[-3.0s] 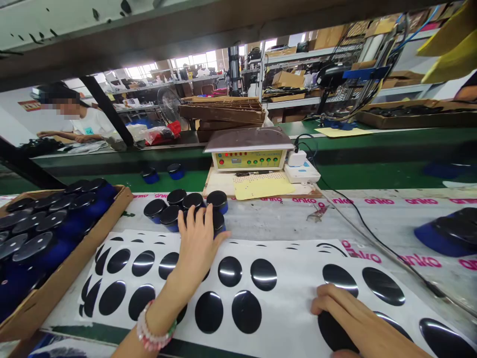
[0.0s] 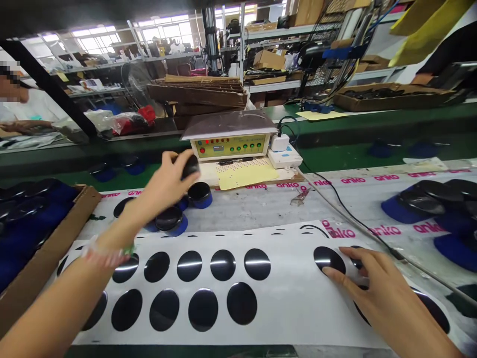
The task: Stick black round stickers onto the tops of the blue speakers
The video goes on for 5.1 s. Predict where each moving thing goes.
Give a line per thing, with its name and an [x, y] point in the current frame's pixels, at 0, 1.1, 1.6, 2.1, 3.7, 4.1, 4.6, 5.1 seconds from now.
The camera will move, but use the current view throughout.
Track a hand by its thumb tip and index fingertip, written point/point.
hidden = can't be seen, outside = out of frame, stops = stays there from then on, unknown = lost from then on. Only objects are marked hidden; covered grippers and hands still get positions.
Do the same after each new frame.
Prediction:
blue speaker with black top: [190, 168] [160, 166] stops
blue speaker with black top: [200, 195] [252, 276] [253, 277] [250, 276] [249, 274] [249, 274] [193, 194] hidden
black round sticker: [190, 165] [160, 162] stops
black round sticker: [329, 261] [340, 278] [295, 287] [264, 282] [249, 271] [250, 271] [191, 192] hidden
left hand: [198, 174]/[191, 155] [261, 288]/[264, 251] [270, 301]/[241, 237] [268, 303]/[244, 239] [268, 299]/[234, 231] [265, 294]/[239, 234] [203, 201]/[203, 171] [190, 187]/[178, 180]
right hand: [330, 263]/[340, 250] [334, 276]/[346, 276] [312, 285]/[311, 280] [278, 247]/[283, 273] [262, 252]/[269, 266] [262, 253]/[270, 258] [364, 299]/[372, 286] [362, 307]/[351, 282]

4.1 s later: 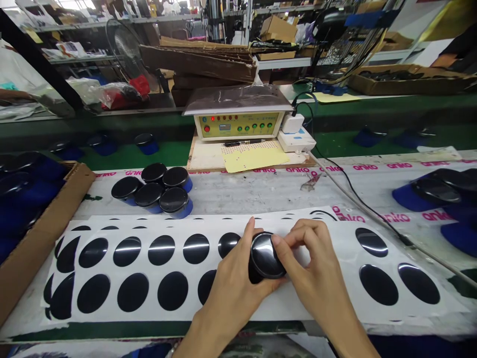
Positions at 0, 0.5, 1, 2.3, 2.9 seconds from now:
blue speaker with black top: [265, 258] [202, 173] hidden [161, 148] [161, 148]
blue speaker with black top: [177, 180] [177, 180] [177, 180] [270, 264] [266, 263]
black round sticker: [268, 255] [201, 171] hidden [160, 143] [160, 143]
black round sticker: [378, 284] [384, 284] [383, 283] [334, 268] [269, 259]
left hand: [277, 275]/[253, 217] [215, 181]/[215, 146] [195, 167]/[180, 159] [300, 308]/[257, 226] [299, 305]/[259, 228]
right hand: [277, 237]/[286, 241] [373, 280]/[380, 268] [368, 286]/[358, 265] [343, 277]/[355, 284] [287, 249]/[298, 269]

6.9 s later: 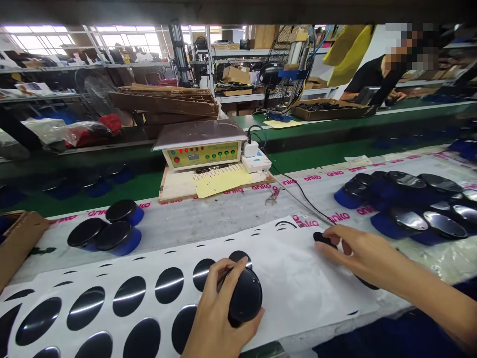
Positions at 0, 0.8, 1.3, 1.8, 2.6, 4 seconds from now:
blue speaker with black top: [243, 295] [247, 294] [250, 295] [242, 291] [233, 293] [233, 289]
black round sticker: [324, 240] [326, 243] [330, 241] [313, 250] [271, 274] [241, 288]
left hand: [245, 299]/[245, 258] [245, 294]/[245, 259] [245, 291]/[243, 260] [253, 307]/[232, 250] [260, 317]/[225, 251] [255, 311]/[228, 252]
right hand: [319, 241]/[324, 241] [333, 254]/[309, 237] [338, 240]/[323, 240] unknown

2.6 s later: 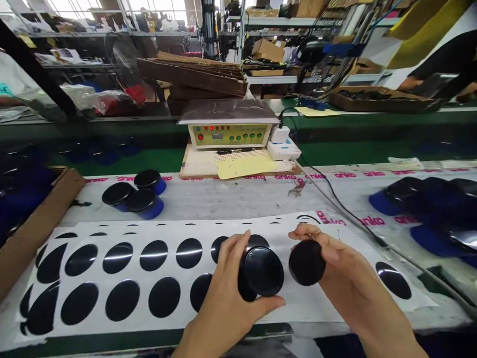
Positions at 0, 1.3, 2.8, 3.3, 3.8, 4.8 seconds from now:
blue speaker with black top: [260, 272] [260, 269] [147, 156] stops
blue speaker with black top: [150, 182] [150, 182] [178, 184] [240, 261] [242, 260] [238, 262]
black round sticker: [307, 263] [264, 269] [145, 152] stops
black round sticker: [393, 280] [393, 280] hidden hidden [297, 263] [236, 256]
left hand: [276, 299]/[248, 232] [272, 293]/[252, 234] [188, 195]/[183, 171] [242, 271]/[249, 235] [247, 275]/[231, 227] [247, 277]/[229, 226]
right hand: [321, 244]/[311, 260] [273, 251]/[286, 270] unknown

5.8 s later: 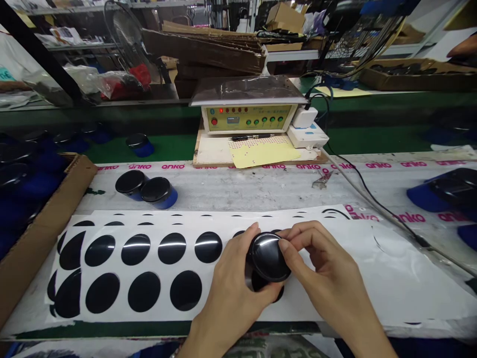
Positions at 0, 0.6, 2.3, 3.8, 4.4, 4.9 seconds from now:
blue speaker with black top: [268, 261] [209, 154] [139, 141] [139, 141] [139, 141] hidden
blue speaker with black top: [160, 193] [160, 193] [259, 257] [259, 257] [261, 255] [171, 145]
black round sticker: [271, 256] [212, 148] [137, 135] [137, 135] [137, 135] hidden
black round sticker: [282, 244] [282, 244] hidden [264, 255] [262, 251] [169, 140]
left hand: [270, 274]/[256, 225] [215, 166]/[214, 146] [271, 274]/[232, 215] [274, 280]/[244, 221] [265, 271]/[284, 238] [174, 141]/[161, 136]
right hand: [285, 243]/[292, 256] [304, 250]/[306, 250] unknown

